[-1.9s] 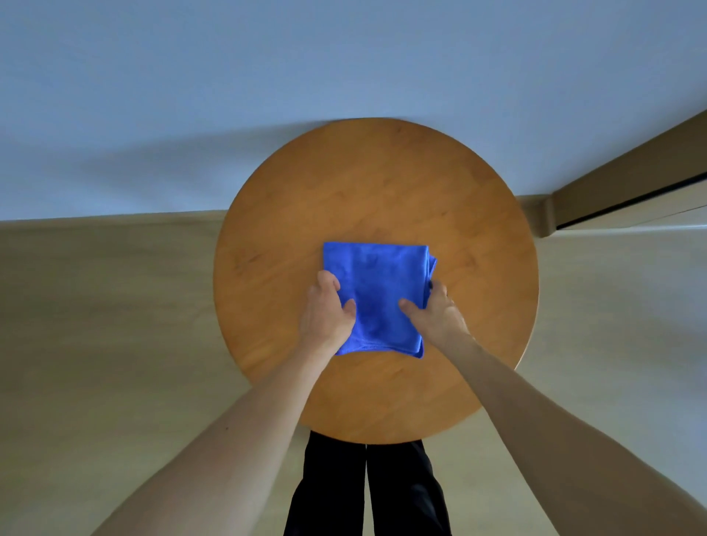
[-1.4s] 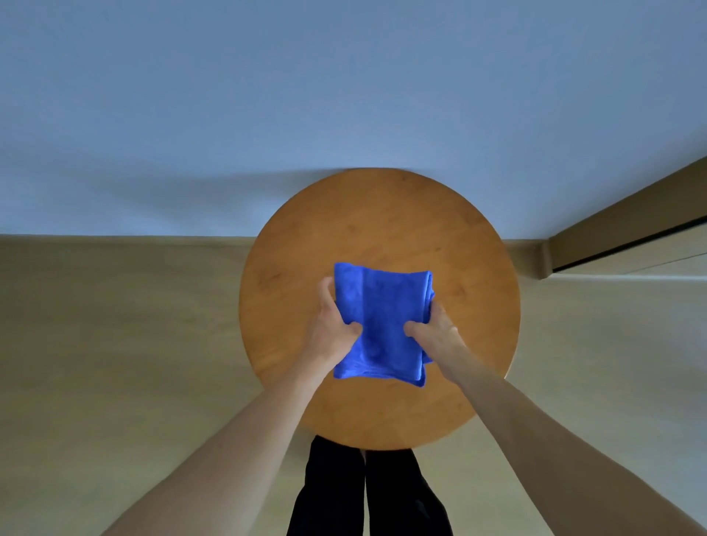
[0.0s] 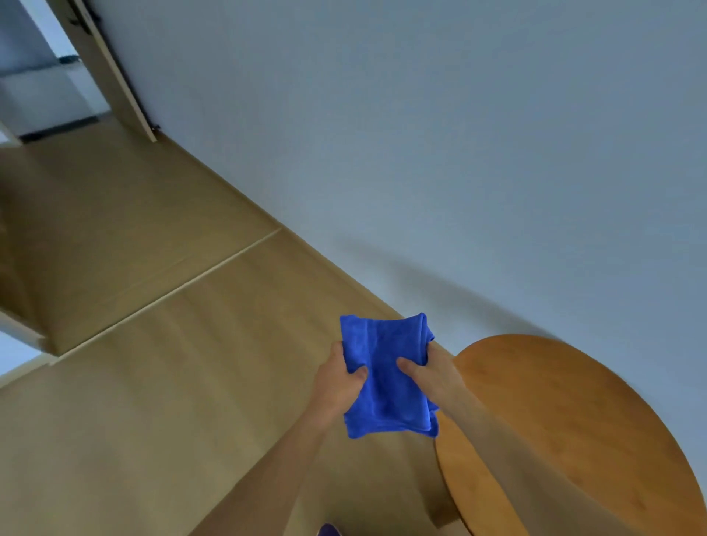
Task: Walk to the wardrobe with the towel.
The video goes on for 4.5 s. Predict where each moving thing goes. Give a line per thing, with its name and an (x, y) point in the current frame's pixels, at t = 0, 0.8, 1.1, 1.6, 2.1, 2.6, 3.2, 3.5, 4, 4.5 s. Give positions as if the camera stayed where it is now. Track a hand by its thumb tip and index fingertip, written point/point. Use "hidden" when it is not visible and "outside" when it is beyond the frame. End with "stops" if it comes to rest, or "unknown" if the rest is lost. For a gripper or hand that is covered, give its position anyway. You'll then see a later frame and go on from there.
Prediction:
blue towel: (387, 375) (251, 310) (238, 277) (199, 257) (139, 242) (107, 206) (84, 182) (45, 170) (16, 163) (5, 136)
left hand: (362, 367)/(356, 352) (226, 309)/(219, 306) (213, 281)/(206, 280) (178, 263)/(172, 262) (120, 251)/(114, 250) (89, 215)/(82, 215) (67, 189)/(59, 189) (28, 175)/(22, 177) outside outside
right hand: (399, 360)/(409, 361) (259, 292)/(263, 285) (246, 260)/(247, 257) (206, 241)/(207, 240) (144, 226)/(144, 225) (113, 192)/(116, 195) (89, 172)/(94, 173) (51, 160)/(54, 160) (21, 154)/(26, 155) (10, 129)/(12, 129)

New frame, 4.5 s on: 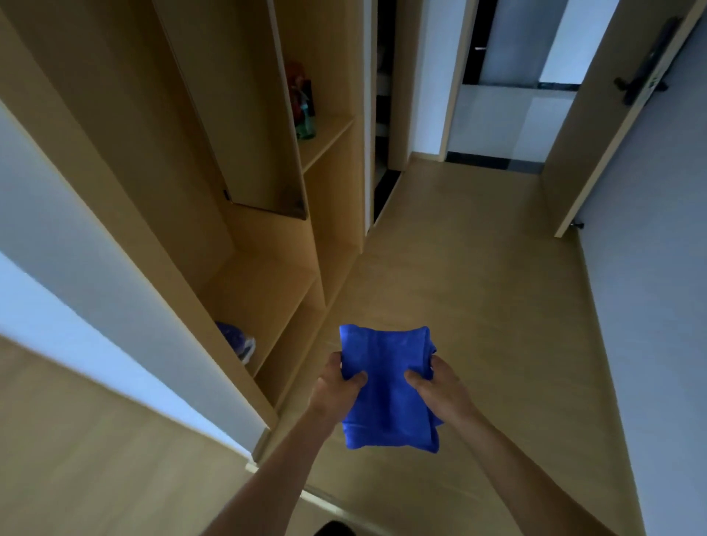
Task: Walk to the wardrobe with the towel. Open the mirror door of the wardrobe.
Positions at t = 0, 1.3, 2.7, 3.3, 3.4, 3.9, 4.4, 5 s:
blue towel: (387, 388) (386, 212) (330, 170) (327, 144) (325, 137) (307, 86) (291, 69) (302, 69)
framed mirror door: (234, 97) (234, 97) (234, 97) (234, 97) (234, 97) (234, 97) (205, 8) (211, 0)
left hand: (363, 371)/(353, 361) (369, 211)/(362, 210) (312, 157)/(305, 162) (311, 112)/(302, 106) (308, 104)/(305, 99) (283, 45)/(279, 45) (270, 23)/(263, 25) (279, 25)/(277, 31)
right hand: (405, 369)/(408, 370) (395, 200)/(399, 202) (328, 158)/(323, 154) (319, 143)/(308, 141) (315, 134)/(304, 130) (288, 61)/(275, 52) (267, 25)/(257, 22) (278, 26)/(268, 24)

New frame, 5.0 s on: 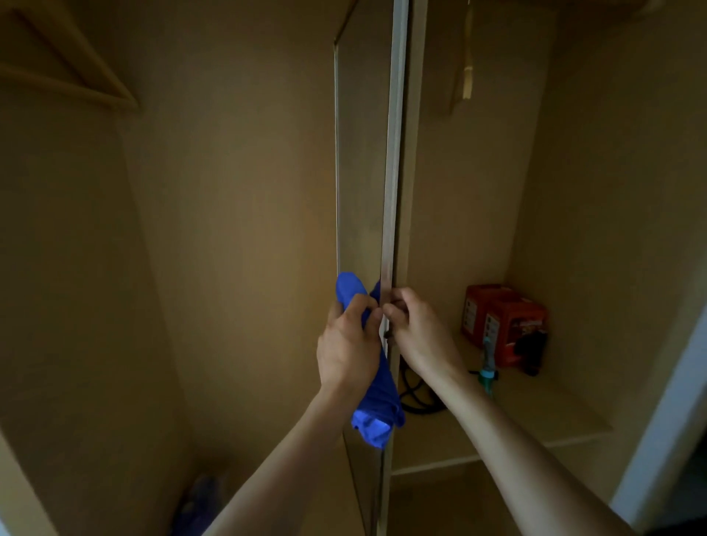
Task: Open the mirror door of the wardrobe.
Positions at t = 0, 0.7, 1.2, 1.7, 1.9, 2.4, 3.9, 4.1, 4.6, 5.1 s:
blue towel: (379, 378) (414, 421) (444, 471) (470, 530) outside (527, 522) (529, 437) (511, 440) (410, 468) (325, 454)
framed mirror door: (366, 238) (377, 254) (394, 271) (412, 294) (418, 299) (431, 294) (400, 262) (397, 265) (399, 275) (411, 279)
left hand: (375, 304)/(375, 308) (408, 332)/(405, 334) (433, 367)/(430, 367) (456, 404)/(454, 402) (466, 410)/(461, 407) (510, 393)/(501, 386) (515, 349)/(502, 323) (485, 352)/(474, 329) (376, 372)/(364, 341) (296, 362)/(231, 336)
right hand: (386, 302)/(381, 292) (416, 328)/(406, 317) (439, 357)/(426, 342) (461, 389)/(446, 374) (469, 397)/(458, 385) (508, 381)/(497, 378) (526, 315)/(507, 324) (522, 312)/(505, 323) (515, 311)/(502, 313) (513, 307)/(498, 310)

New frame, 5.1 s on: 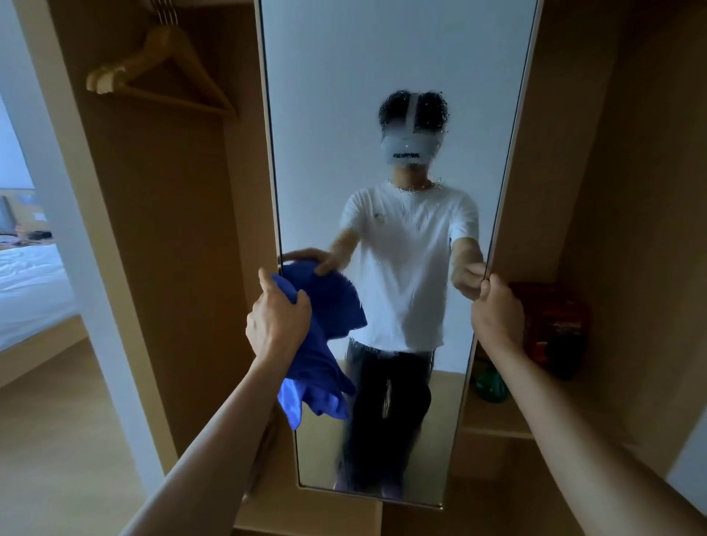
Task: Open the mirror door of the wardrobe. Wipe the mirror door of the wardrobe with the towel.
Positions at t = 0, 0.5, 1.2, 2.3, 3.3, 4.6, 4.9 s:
blue towel: (309, 359) (313, 349) (314, 337) (382, 368) (407, 376) (358, 270) (345, 236)
framed mirror door: (386, 243) (385, 237) (386, 232) (394, 165) stops
left hand: (297, 292)/(259, 268) (304, 286)/(276, 259) (310, 278)/(290, 251) (351, 323)/(355, 311) (365, 314)/(374, 326) (351, 247)/(343, 235) (345, 231)/(331, 212)
right hand: (487, 281)/(480, 284) (484, 277)/(478, 280) (478, 268)/(472, 276) (400, 339)/(387, 350) (442, 309)/(400, 330) (362, 223)/(363, 225) (344, 192)/(343, 200)

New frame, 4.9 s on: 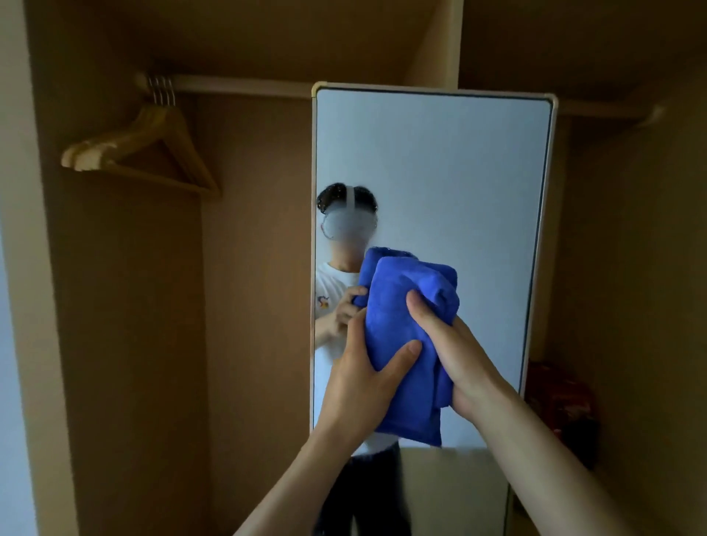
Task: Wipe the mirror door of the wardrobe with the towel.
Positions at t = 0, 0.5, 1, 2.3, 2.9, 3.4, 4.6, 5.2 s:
blue towel: (409, 345) (423, 258) (414, 144) (345, 163) (366, 109) (377, 178) (431, 150) (453, 170)
left hand: (415, 340)/(389, 315) (420, 257)/(400, 246) (349, 165)/(328, 139) (323, 196)/(326, 155) (332, 201)/(316, 151) (345, 204)/(318, 159) (364, 201)/(311, 164) (365, 211)/(312, 178)
right hand: (407, 293)/(394, 299) (405, 206)/(409, 211) (410, 147)/(408, 109) (354, 167)/(340, 144) (380, 96)/(357, 62) (392, 177)/(373, 158) (441, 144)/(421, 116) (468, 168)/(448, 143)

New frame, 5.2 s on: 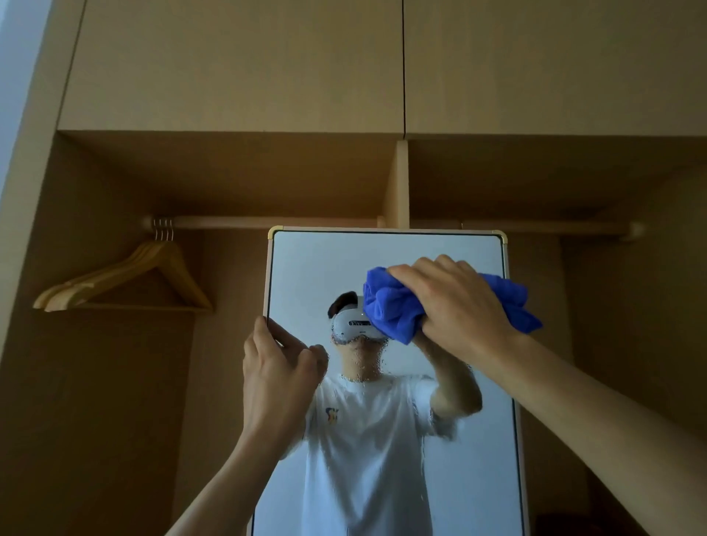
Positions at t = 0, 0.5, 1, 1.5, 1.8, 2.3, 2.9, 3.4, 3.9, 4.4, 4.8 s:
blue towel: (404, 304) (426, 272) (441, 303) (472, 262) (476, 272) (490, 321) (486, 292) (448, 292) (377, 288) (276, 294) (295, 295)
left hand: (309, 351)/(263, 313) (316, 348)/(261, 315) (316, 349)/(265, 319) (310, 353)/(261, 318) (307, 354)/(259, 318) (303, 354)/(257, 317) (301, 357)/(259, 320) (298, 355)/(256, 318) (296, 355)/(256, 315) (287, 363)/(265, 312) (292, 359)/(257, 314)
right hand: (421, 301)/(396, 278) (435, 265)/(413, 233) (458, 306)/(433, 275) (486, 255)/(467, 220) (494, 272)/(477, 237) (491, 294)/(493, 275) (490, 257)/(505, 249) (453, 255)/(468, 251) (377, 252)/(388, 240) (266, 252)/(287, 240) (288, 254)/(310, 235)

